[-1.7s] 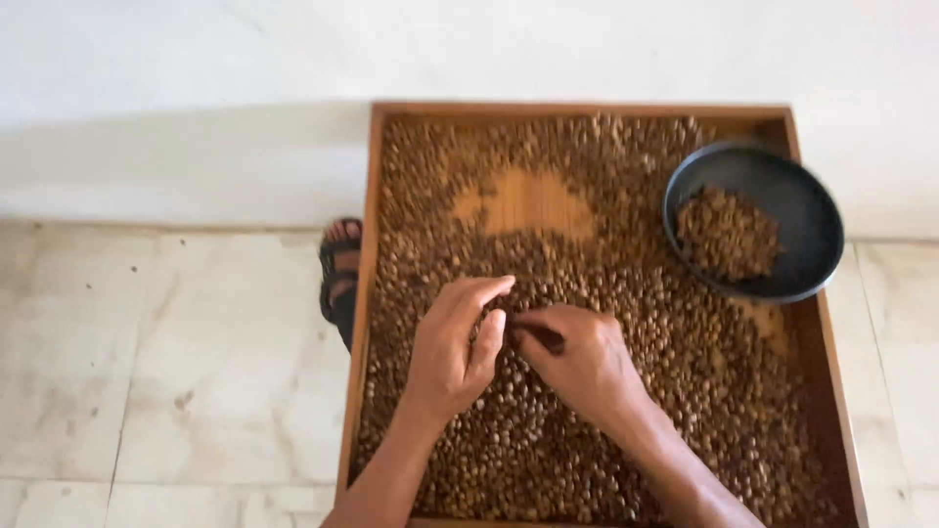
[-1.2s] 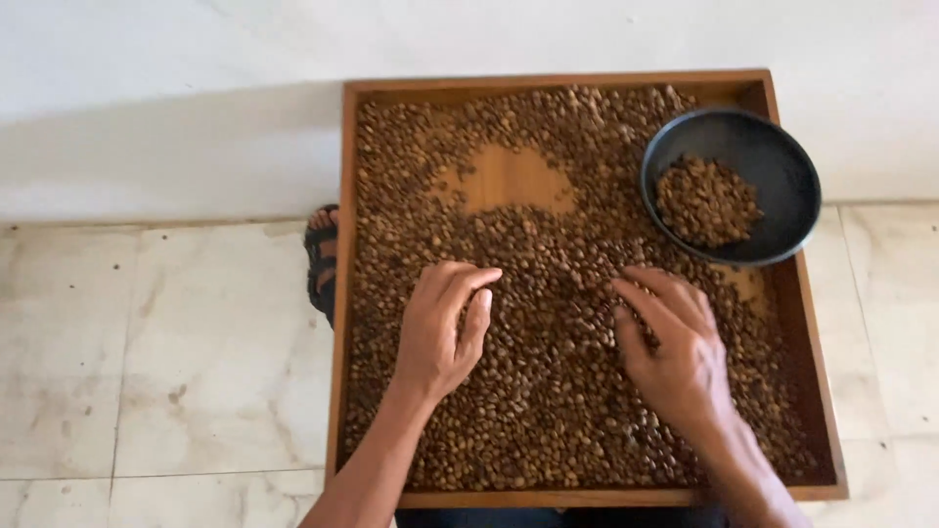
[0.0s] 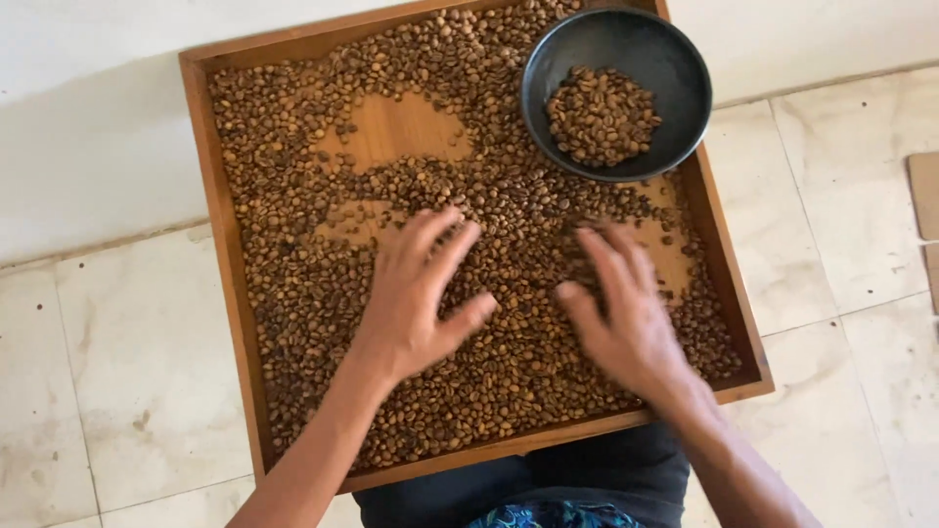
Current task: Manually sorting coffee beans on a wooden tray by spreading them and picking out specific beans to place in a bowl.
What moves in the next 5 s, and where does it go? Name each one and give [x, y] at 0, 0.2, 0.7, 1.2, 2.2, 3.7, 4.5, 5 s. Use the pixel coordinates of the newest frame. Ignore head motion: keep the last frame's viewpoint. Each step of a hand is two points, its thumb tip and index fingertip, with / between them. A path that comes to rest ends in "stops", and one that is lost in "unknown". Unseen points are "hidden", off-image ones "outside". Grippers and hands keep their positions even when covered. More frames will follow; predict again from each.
pile of roasted coffee beans: [477, 257] [477, 241] [479, 234] [472, 245] [462, 232] [474, 220] [471, 226] [465, 226]
left hand: [499, 300]/[480, 225] [545, 385]/[526, 265] [513, 321]/[508, 263] [508, 387]/[499, 300] [383, 287]/[382, 251] [516, 320]/[475, 245] [456, 308]/[438, 245] [420, 298]/[407, 246]
right hand: [558, 285]/[575, 228] [516, 317]/[515, 257] [580, 291]/[571, 258] [534, 368]/[520, 307] [431, 308]/[413, 240] [576, 285]/[536, 241] [479, 292]/[469, 272] [485, 295]/[479, 281]

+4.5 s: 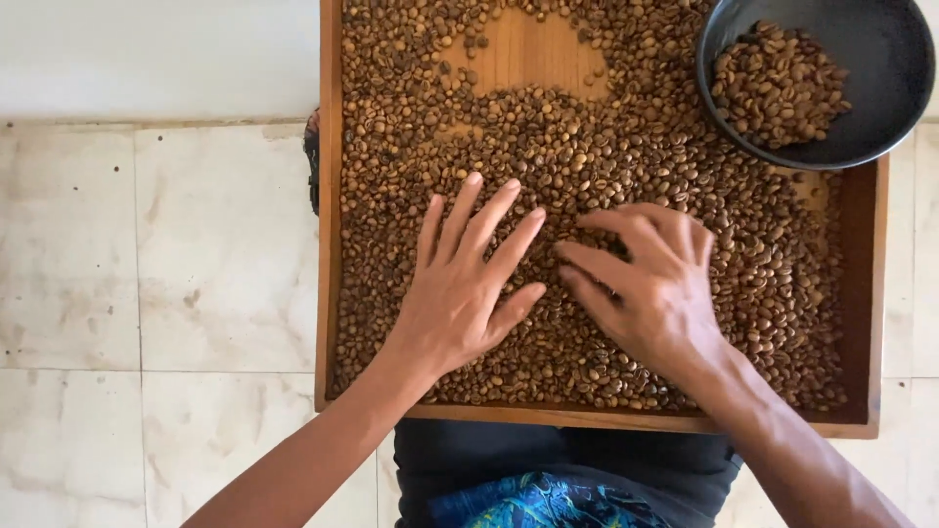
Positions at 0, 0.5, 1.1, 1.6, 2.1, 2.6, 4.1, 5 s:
pile of roasted coffee beans: [580, 198] [571, 194] [572, 196] [595, 254] [566, 197] [565, 196] [596, 210] [599, 216]
left hand: [541, 283]/[537, 211] [510, 264]/[506, 204] [507, 265]/[506, 210] [488, 228]/[488, 176] [460, 211]/[465, 189] [496, 242]/[509, 219] [535, 197]/[538, 139] [580, 332]/[575, 239]
right hand: [567, 271]/[562, 247] [572, 276]/[568, 259] [570, 272]/[574, 267] [571, 175]/[546, 158] [595, 294]/[585, 262] [592, 314]/[574, 274] [750, 304]/[788, 248] [713, 319]/[749, 257]

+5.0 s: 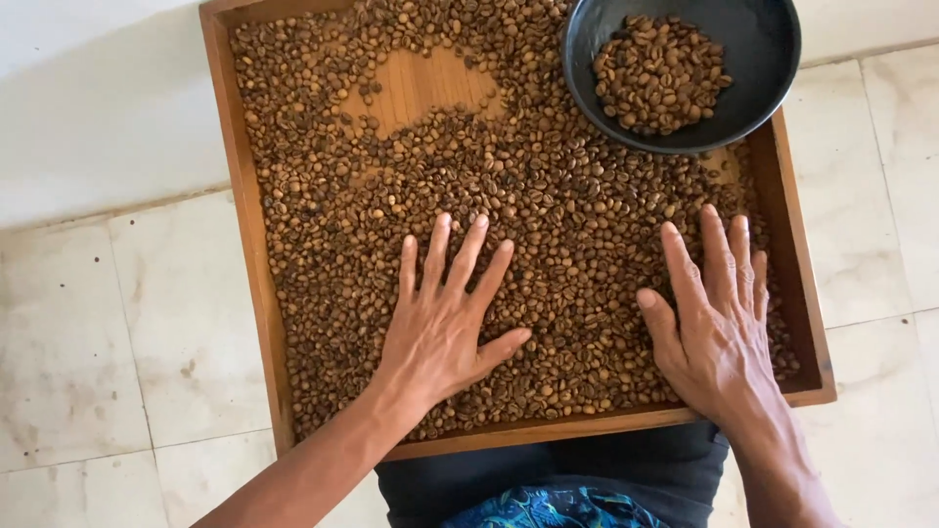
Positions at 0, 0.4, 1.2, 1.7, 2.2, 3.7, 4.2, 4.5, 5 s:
pile of roasted coffee beans: [506, 220] [495, 215] [476, 217] [478, 219] [473, 251] [479, 218] stops
single coffee bean: hidden hidden hidden [556, 305] [624, 191] hidden hidden hidden hidden
left hand: [527, 330]/[505, 242] [585, 335]/[573, 241] [503, 261]/[508, 269] [517, 270]/[525, 270] [522, 272]/[546, 249] [443, 175]/[454, 166] [460, 189]/[470, 178] stops
right hand: [645, 296]/[668, 230] [613, 316]/[610, 274] [577, 329]/[586, 302] [561, 322]/[563, 303] [624, 214]/[625, 196] [566, 296]/[563, 227] [565, 265]/[561, 240] [570, 257]/[572, 229] [500, 275]/[497, 262]

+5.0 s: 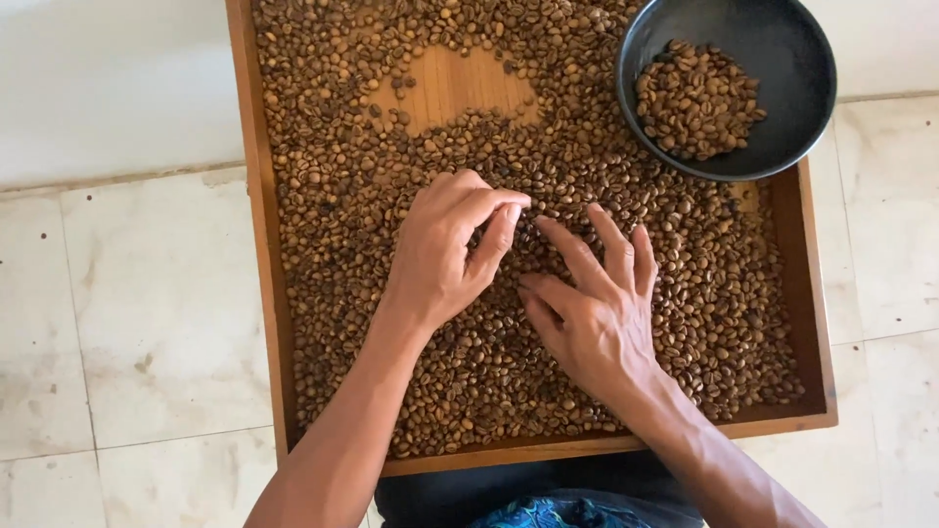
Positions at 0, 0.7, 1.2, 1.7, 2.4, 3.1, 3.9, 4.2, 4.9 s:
pile of roasted coffee beans: [521, 235] [524, 244] [511, 221] [514, 218] [527, 211] [529, 212] [532, 205] [530, 207] [541, 242]
left hand: [513, 212]/[523, 203] [332, 153]/[379, 141] [439, 158]/[457, 151] [451, 161]/[466, 158] [445, 153]/[465, 151] [414, 145]/[436, 140] [409, 143]/[430, 134] [404, 142]/[426, 132] [372, 140]/[404, 134]
right hand: [531, 300]/[528, 287] [457, 197]/[441, 166] [524, 276]/[511, 264] [497, 281]/[490, 262] [482, 271]/[487, 267] [471, 274]/[467, 264] [457, 287]/[458, 280] [461, 275]/[461, 273] [481, 164]/[470, 149]

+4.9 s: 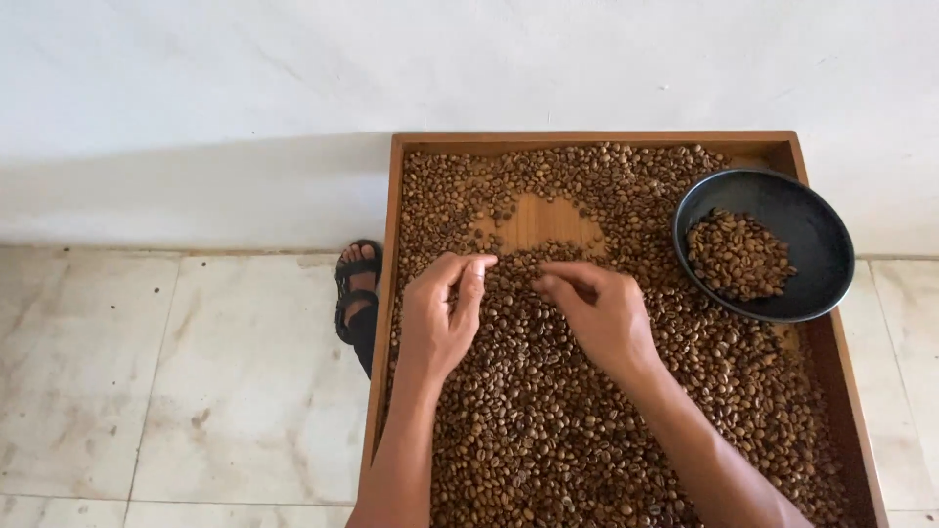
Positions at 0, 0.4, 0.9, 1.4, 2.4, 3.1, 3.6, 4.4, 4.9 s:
pile of roasted coffee beans: [594, 352] [575, 328] [578, 329] [578, 325] [584, 348] [581, 340] [584, 334] [594, 339] [578, 339]
left hand: [476, 259]/[497, 256] [501, 267]/[521, 268] [534, 288]/[542, 287] [542, 291]/[552, 291] [490, 268]/[508, 267] [559, 348]/[562, 340] [560, 368]/[557, 364] [639, 367]/[633, 361] [627, 371]/[626, 365]
right hand: [550, 284]/[540, 271] [587, 379]/[572, 368] [587, 371]/[584, 365] [557, 364]/[560, 356] [587, 326]/[578, 312] [630, 395]/[623, 371] [676, 395]/[666, 378] [700, 402]/[694, 385] [651, 400]/[645, 398]

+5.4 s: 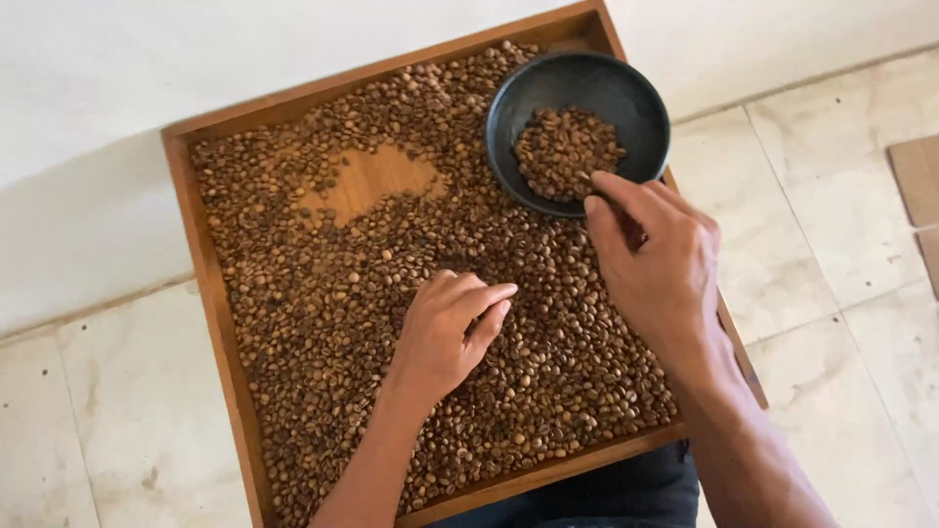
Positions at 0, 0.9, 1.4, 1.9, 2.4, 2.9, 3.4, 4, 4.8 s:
pile of roasted coffee beans: [448, 301] [442, 278] [438, 268] [442, 268] [426, 313] [442, 278] [443, 275] [440, 261] [445, 267]
single coffee bean: hidden hidden hidden [545, 315] [578, 197] hidden hidden hidden hidden
left hand: [509, 306]/[519, 289] [454, 276]/[462, 251] [496, 281]/[507, 272] [515, 297]/[521, 288] [511, 315]/[515, 279] [429, 254]/[439, 219] [425, 256]/[426, 222] [460, 258]/[467, 241] [456, 270]/[470, 224]
right hand: [592, 203]/[592, 180] [416, 383]/[413, 324] [580, 326]/[582, 308] [547, 325]/[552, 311] [582, 214]/[588, 182] [564, 273]/[597, 211] [403, 402]/[396, 339] [545, 295]/[535, 263] [535, 296]/[532, 290]

